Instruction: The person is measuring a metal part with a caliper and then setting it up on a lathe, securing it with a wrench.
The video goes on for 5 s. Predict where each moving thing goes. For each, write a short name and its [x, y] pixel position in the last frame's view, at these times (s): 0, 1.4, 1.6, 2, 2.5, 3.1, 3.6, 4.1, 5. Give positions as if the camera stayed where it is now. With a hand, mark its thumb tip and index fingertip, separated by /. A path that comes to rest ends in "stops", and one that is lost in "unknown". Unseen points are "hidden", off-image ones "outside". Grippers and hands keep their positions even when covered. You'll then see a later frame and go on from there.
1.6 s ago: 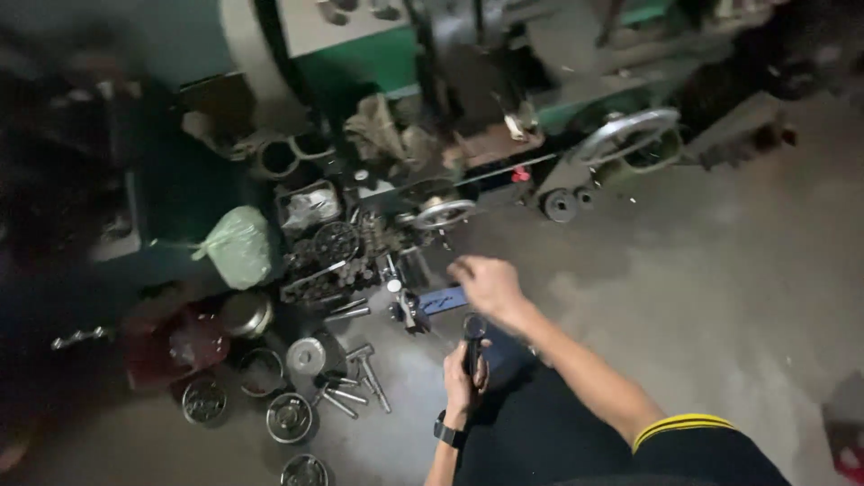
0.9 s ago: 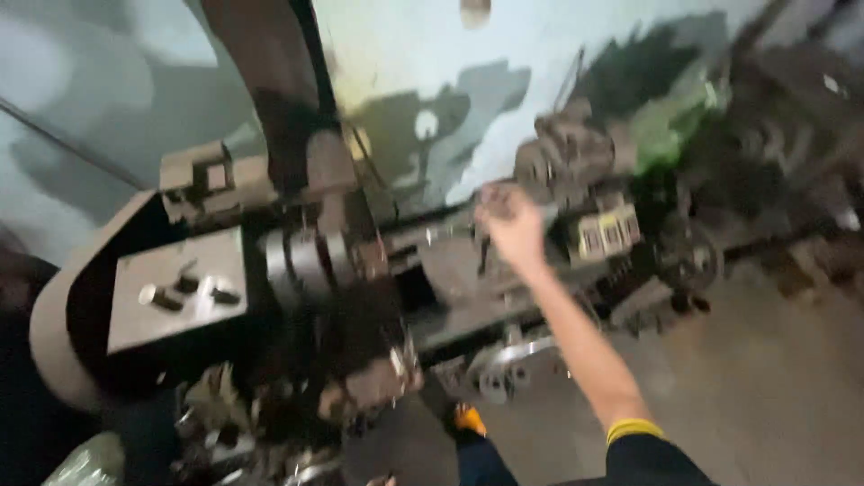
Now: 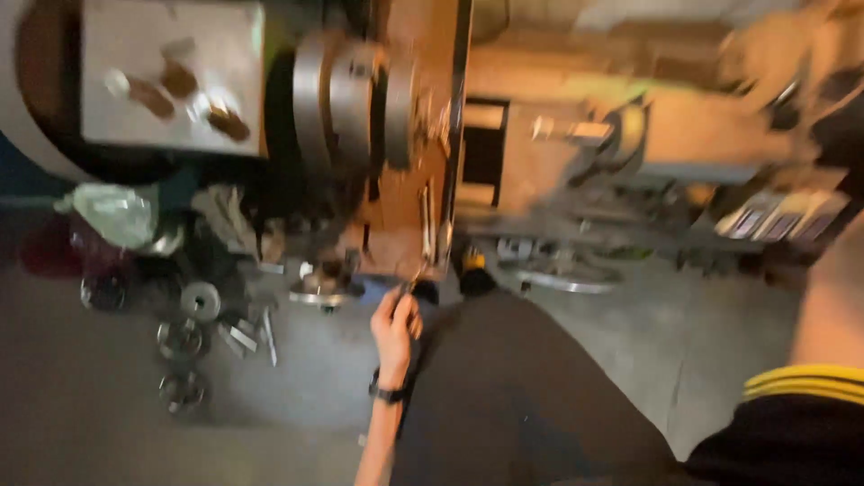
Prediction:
metal connecting rod: [408, 288] [450, 250] [467, 233] [474, 220] [489, 204] [477, 211] [455, 244] [443, 237] [453, 230]
left hand: [407, 300]/[411, 294] [456, 258]/[461, 268] [470, 245]/[477, 253] [474, 236]/[491, 239] [491, 215]/[480, 197] [478, 226]/[468, 211] [454, 254]/[449, 242] [445, 248]/[440, 237] [453, 239]/[448, 230]
right hand: [582, 13]/outside [455, 174]/[447, 173] [469, 160]/[467, 165] [490, 198]/[480, 193] [495, 217]/[482, 182] [485, 192]/[474, 176] [474, 179]/[471, 177] [451, 227]/[438, 209] [456, 207]/[448, 204]

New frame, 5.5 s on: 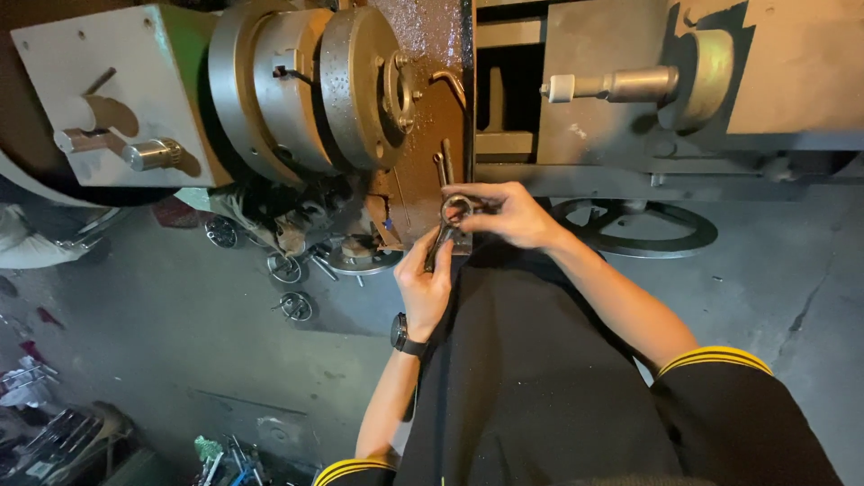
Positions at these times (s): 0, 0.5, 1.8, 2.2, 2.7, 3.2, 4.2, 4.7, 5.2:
metal connecting rod: [447, 227] [453, 231] [374, 117] [372, 100] [381, 99] [378, 100] [378, 103] [379, 102] [365, 111]
left hand: [446, 239]/[442, 228] [462, 252]/[455, 225] [383, 119]/[386, 102] [385, 101]/[387, 80] [400, 98]/[391, 52] [389, 100]/[382, 83] [390, 105]/[385, 86] [388, 107]/[382, 86] [406, 126]/[389, 72]
right hand: [453, 234]/[444, 194] [460, 192]/[456, 189] [406, 143]/[413, 41] [401, 138]/[406, 48] [401, 142]/[409, 48] [410, 134]/[413, 48] stops

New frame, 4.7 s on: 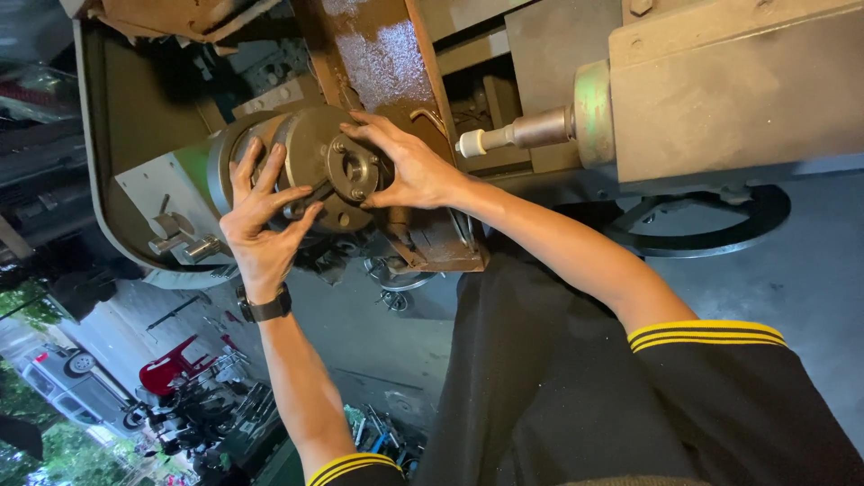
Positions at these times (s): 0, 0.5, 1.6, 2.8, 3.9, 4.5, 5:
metal connecting rod: [319, 193] [308, 204] hidden [274, 234] [290, 221] [281, 250] [281, 250]
round lathe chuck: [297, 170] [297, 170] [284, 185] [281, 191] [281, 191] [279, 196] [311, 160]
small combination wrench: [458, 229] [458, 229] [458, 229] [458, 229] [458, 229] [458, 229] [417, 181]
left hand: [323, 198]/[308, 189] [328, 220]/[298, 186] [369, 139]/[360, 134] [382, 188]/[363, 158] [371, 183]/[362, 146] [227, 242]/[192, 242] [219, 178]/[183, 160]
right hand: [363, 204]/[343, 131] [363, 206]/[343, 132] [374, 194]/[364, 151] [366, 192]/[349, 143] [381, 170]/[380, 150] [455, 172]/[448, 168] [430, 219]/[416, 197]

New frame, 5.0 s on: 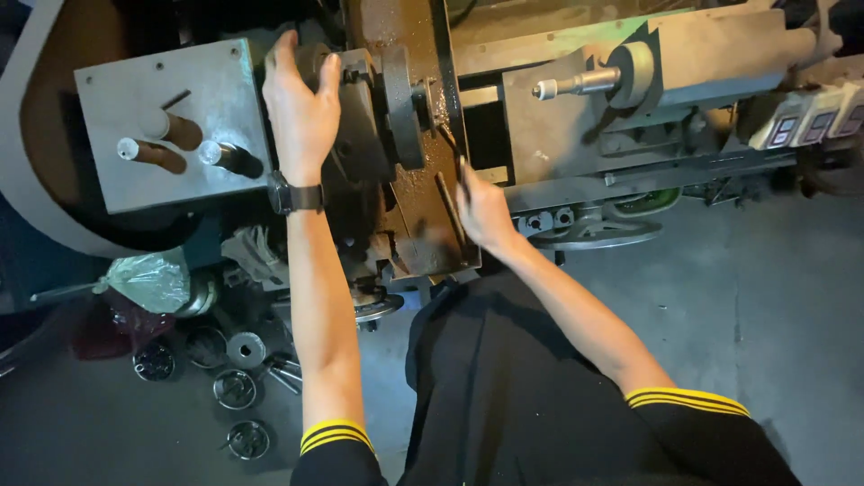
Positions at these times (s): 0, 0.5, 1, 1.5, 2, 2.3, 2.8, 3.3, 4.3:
small combination wrench: [455, 151] [441, 121] [444, 126] [451, 118] [440, 114] [441, 118] [450, 124] [444, 123] [447, 221]
left hand: [330, 57]/[292, 32] [321, 57]/[286, 43] [319, 61]/[290, 51] [336, 149]/[291, 129] [316, 68]/[292, 53] [319, 82]/[286, 62] [350, 171]/[306, 163] [321, 78]/[289, 58] [319, 77]/[298, 55]
right hand: [461, 186]/[456, 161] [459, 152]/[440, 105] [447, 158]/[443, 124] [460, 143]/[450, 107] [450, 153]/[440, 106] [460, 154]/[442, 115] [462, 147]/[453, 114] [452, 157]/[443, 119] [446, 169]/[452, 156]

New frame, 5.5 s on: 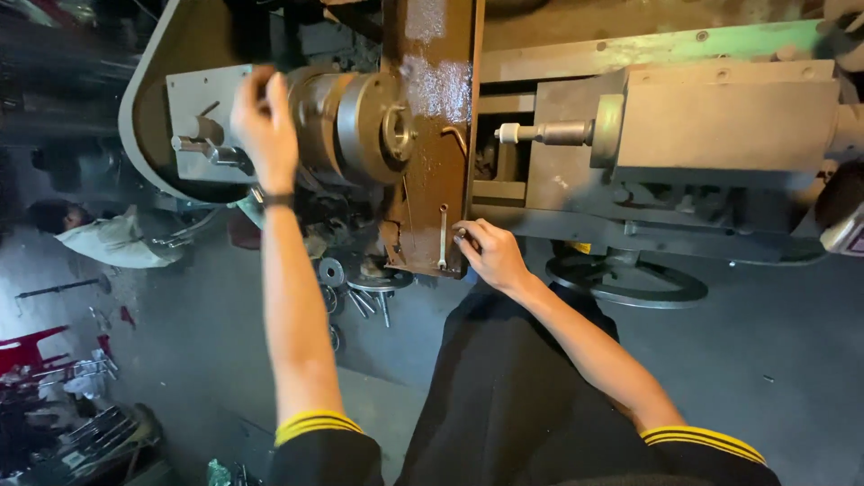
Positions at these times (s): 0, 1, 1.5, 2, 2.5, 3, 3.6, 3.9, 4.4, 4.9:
dark steel bar tool: [462, 240] [458, 240] [457, 152] [363, 29] [370, 30] [419, 105] [484, 206] [485, 219] [485, 221] [459, 73]
left hand: [275, 78]/[271, 72] [293, 188]/[280, 178] [289, 164]/[263, 151] [304, 66]/[301, 75] [306, 65]/[295, 69] [294, 76]/[288, 77] [300, 198]/[292, 191] [295, 70]/[284, 71] [339, 211]/[319, 203] [300, 72]/[293, 65]
right hand: [461, 237]/[455, 227] [458, 237]/[453, 228] [446, 167]/[443, 166] [349, 35]/[364, 30] [359, 24]/[361, 19] unknown

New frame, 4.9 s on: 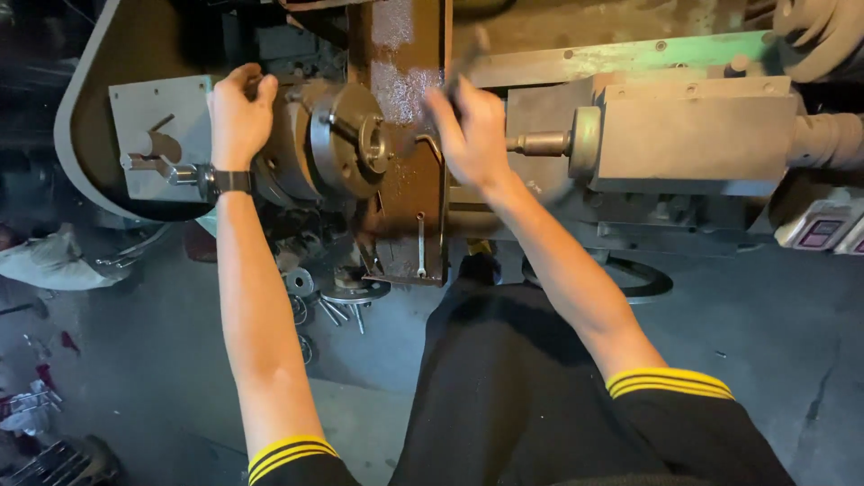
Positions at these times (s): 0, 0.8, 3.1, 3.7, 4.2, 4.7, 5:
small combination wrench: [421, 246] [421, 246] [421, 246] [421, 246] [411, 232] [388, 164] [376, 156]
dark steel bar tool: [448, 84] [315, 28] [381, 78] [363, 244] [325, 301] stops
left hand: [269, 79]/[259, 71] [263, 80]/[256, 93] [331, 228]/[314, 222] [267, 78]/[261, 84] [263, 80]/[258, 90] [270, 83]/[258, 85] [270, 83]/[263, 92]
right hand: [425, 97]/[436, 120] [313, 56]/[320, 55] outside [438, 237]/[431, 226] [421, 201]/[428, 196] [400, 167]/[407, 151] [385, 157]/[389, 144]

